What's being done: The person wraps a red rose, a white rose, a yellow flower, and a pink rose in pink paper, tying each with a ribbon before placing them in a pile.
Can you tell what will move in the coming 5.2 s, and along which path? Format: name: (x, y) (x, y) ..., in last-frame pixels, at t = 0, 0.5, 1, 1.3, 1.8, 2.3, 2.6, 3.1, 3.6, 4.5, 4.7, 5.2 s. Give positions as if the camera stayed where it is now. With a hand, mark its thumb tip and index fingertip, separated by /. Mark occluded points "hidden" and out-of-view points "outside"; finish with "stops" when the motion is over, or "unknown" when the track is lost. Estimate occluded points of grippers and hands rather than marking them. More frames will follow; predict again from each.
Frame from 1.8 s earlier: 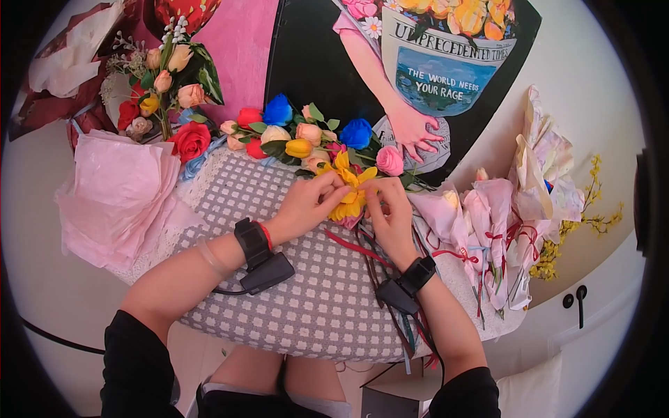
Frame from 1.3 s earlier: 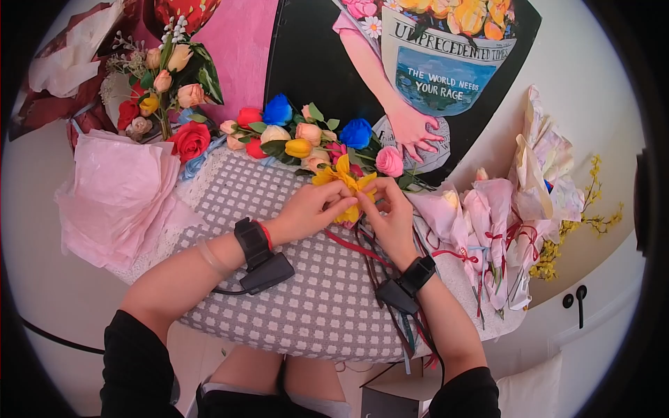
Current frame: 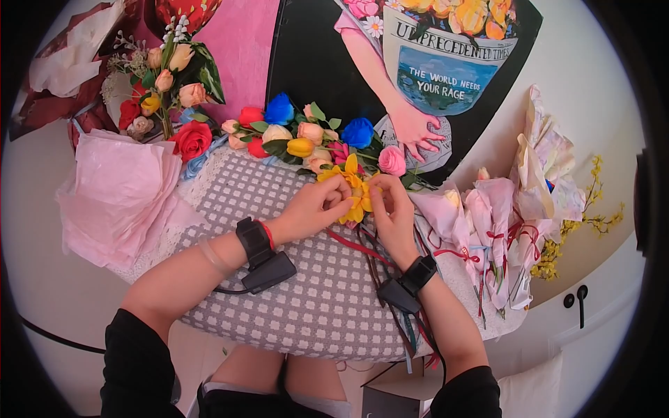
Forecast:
left hand: (349, 203)/(343, 200) (349, 200)/(345, 199) (349, 204)/(346, 196) (354, 219)/(347, 202) (348, 196)/(341, 197) (343, 181)/(350, 200) (345, 182)/(355, 199) (344, 183)/(355, 178) (345, 186)/(346, 174) (344, 185)/(345, 182) (344, 186)/(349, 184) (345, 190)/(356, 178)
right hand: (373, 191)/(374, 185) (360, 203)/(363, 194) (365, 195)/(368, 189) (368, 194)/(367, 190) (359, 205)/(361, 192) (353, 205)/(362, 195) (354, 203)/(362, 195) (361, 199)/(367, 189) (368, 198)/(366, 188) (364, 204)/(352, 199) (364, 201)/(355, 188) (366, 204)/(347, 186)

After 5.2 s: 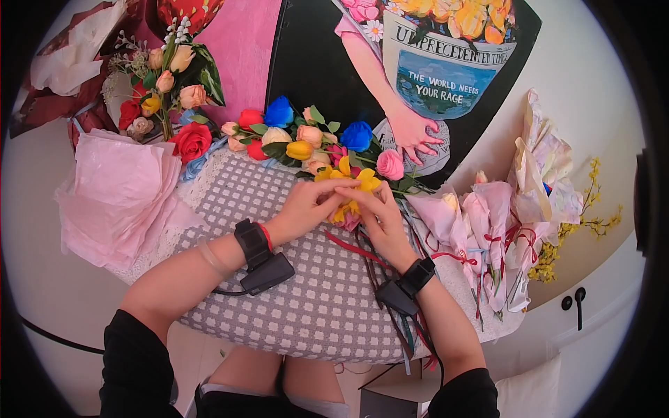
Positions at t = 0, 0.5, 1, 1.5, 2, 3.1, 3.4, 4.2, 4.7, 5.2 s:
yellow sunflower: (346, 192) (345, 194) (344, 194) (344, 195) (343, 195) (350, 195) (343, 173) (359, 169) stops
pink wrapping paper sheet: (494, 209) (494, 209) (494, 209) (494, 209) (494, 209) (494, 209) (494, 209) (494, 209) (495, 204) (442, 126)
calla lily, tulip and pink rose bunch: (481, 178) (481, 178) (481, 178) (481, 178) (481, 178) (481, 178) (481, 178) (481, 178) (479, 180) (406, 78)
red ribbon: (494, 240) (494, 240) (494, 240) (494, 240) (494, 240) (494, 240) (494, 240) (494, 240) (493, 236) (449, 197)
left hand: (343, 193)/(355, 181) (332, 187)/(337, 170) (337, 188)/(337, 177) (338, 182)/(333, 177) (333, 185)/(342, 171) (342, 193)/(347, 180) (347, 204)/(340, 168) (329, 179)/(329, 182) (325, 177)/(325, 183) (325, 175)/(327, 184)
right hand: (365, 207)/(346, 189) (363, 204)/(355, 178) (363, 203)/(355, 179) (363, 205)/(352, 188) (361, 206)/(355, 180) (358, 204)/(362, 181) (381, 190)/(379, 180) (500, 202)/(501, 202) (496, 240)/(506, 235) (460, 187)/(437, 195)

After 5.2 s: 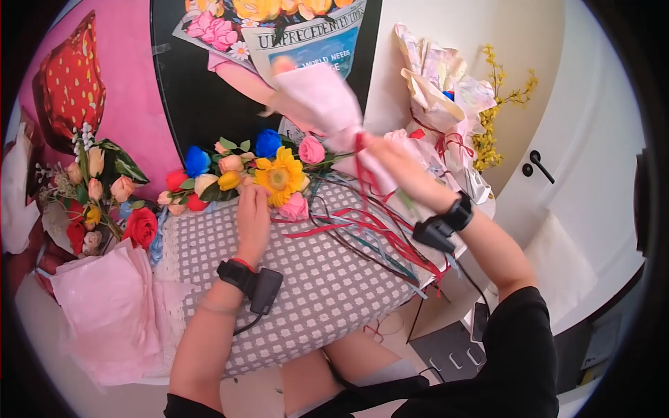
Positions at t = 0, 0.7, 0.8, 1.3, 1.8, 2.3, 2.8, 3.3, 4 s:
pink wrapping paper sheet: (326, 104) (280, 150) (283, 149) (294, 135) (305, 133) (294, 141) (295, 134) (276, 147) (267, 161)
calla lily, tulip and pink rose bunch: (282, 78) (268, 116) (273, 113) (288, 95) (303, 98) (287, 103) (280, 87) (251, 100) (260, 119)
red ribbon: (361, 152) (291, 187) (291, 186) (290, 183) (292, 182) (288, 187) (287, 191) (288, 202) (276, 212)
left hand: (260, 190)/(266, 196) (280, 190)/(282, 195) (280, 190)/(282, 195) (261, 184)/(260, 187) (262, 184)/(251, 183) (278, 193)/(273, 194) (247, 174)/(249, 172) (283, 209)/(278, 199) (257, 216)/(258, 214)
right hand: (365, 140)/(352, 155) (297, 182)/(283, 192) (300, 182)/(287, 193) (312, 171)/(301, 186) (318, 170)/(304, 179) (309, 178)/(297, 189) (311, 175)/(299, 185) (299, 187)/(289, 200) (294, 193)/(286, 207)

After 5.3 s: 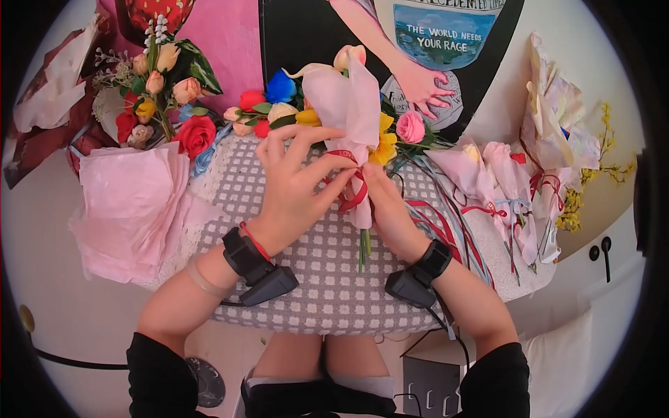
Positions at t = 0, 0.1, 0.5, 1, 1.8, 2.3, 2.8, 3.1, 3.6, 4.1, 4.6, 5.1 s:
pink wrapping paper sheet: (347, 113) (355, 113) (352, 108) (411, 110) (311, 115) (298, 115) (302, 116) (301, 112) (312, 106) (333, 107) (365, 133) (346, 122)
calla lily, tulip and pink rose bunch: (350, 60) (361, 56) (357, 51) (428, 73) (296, 59) (280, 60) (288, 59) (287, 56) (309, 50) (339, 43) (348, 265) (366, 59)
red ribbon: (353, 178) (353, 178) (348, 180) (369, 175) (341, 212) (475, 130) (590, 255) (474, 209) (458, 193) stops
left hand: (343, 173)/(343, 165) (342, 172)/(342, 164) (337, 177)/(342, 170) (340, 188)/(335, 198) (327, 155)/(327, 148) (317, 153)/(317, 139) (317, 150)/(315, 141) (315, 150)/(313, 138) (322, 150)/(322, 139) (339, 173)/(350, 166) (360, 185)/(365, 168) (366, 197)/(367, 167)
right hand: (370, 165)/(347, 166) (371, 165)/(347, 165) (368, 165)/(349, 173) (401, 151)/(384, 159) (348, 204)/(348, 174) (560, 111)/(520, 114) (628, 174)/(608, 176) (478, 187)/(477, 184) (354, 198)/(348, 210) (363, 205)/(340, 217) (365, 200)/(353, 204) (371, 197)/(372, 193)

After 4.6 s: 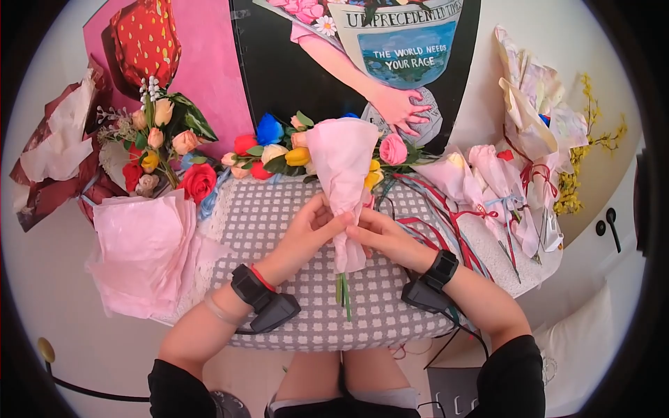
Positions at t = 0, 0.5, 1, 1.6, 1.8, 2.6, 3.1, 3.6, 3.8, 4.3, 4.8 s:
pink wrapping paper sheet: (343, 165) (324, 159) (344, 154) (346, 143) (331, 146) (364, 141) (340, 179) (268, 140) (269, 141) (280, 135) (353, 152)
calla lily, tulip and pink rose bunch: (343, 284) (334, 98) (287, 144) (268, 161) (256, 155) (271, 172) (355, 77) (432, 66) (393, 103) (396, 129) hidden
left hand: (344, 213)/(349, 196) (349, 222)/(350, 195) (320, 197)/(332, 183) (329, 199)/(324, 182) (320, 193)/(310, 180) (331, 207)/(338, 203) (315, 191)/(321, 189) (252, 175)/(260, 167) (246, 177)/(255, 168) (249, 178)/(254, 159) (302, 184)/(310, 168)
right hand: (350, 225)/(342, 230) (356, 222)/(357, 217) (363, 215)/(358, 212) (402, 166)/(391, 159) (429, 148)/(423, 149) (349, 217)/(356, 207) (398, 158)/(396, 163) (440, 117)/(440, 112) (427, 117)/(422, 111) (405, 116)/(406, 115) (385, 181)/(362, 173)

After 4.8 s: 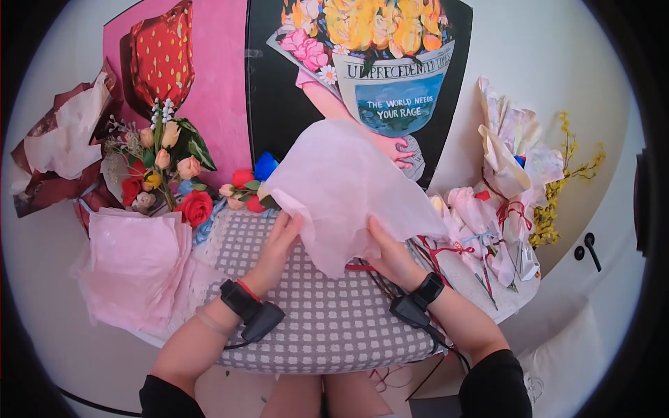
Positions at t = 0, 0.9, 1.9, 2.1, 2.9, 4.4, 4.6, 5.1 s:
pink wrapping paper sheet: (345, 193) (324, 202) (139, 260) (147, 258) (154, 263) stops
pink-wrapped rose with blue ribbon: (469, 214) (469, 214) (469, 214) (469, 214) (469, 214) (472, 210) (472, 211) (465, 169)
left hand: (300, 219)/(305, 206) (240, 198)/(244, 190) (89, 275)/(71, 262) (144, 282)/(136, 253) (224, 227)/(219, 208) (322, 209)/(341, 243) (325, 212)/(341, 245) unknown
right hand: (372, 220)/(351, 212) (375, 223)/(346, 224) (355, 239)/(327, 249) (351, 246)/(326, 255) (347, 254)/(328, 263) (484, 235)/(489, 233) (483, 238)/(489, 233) (474, 208)/(480, 205)

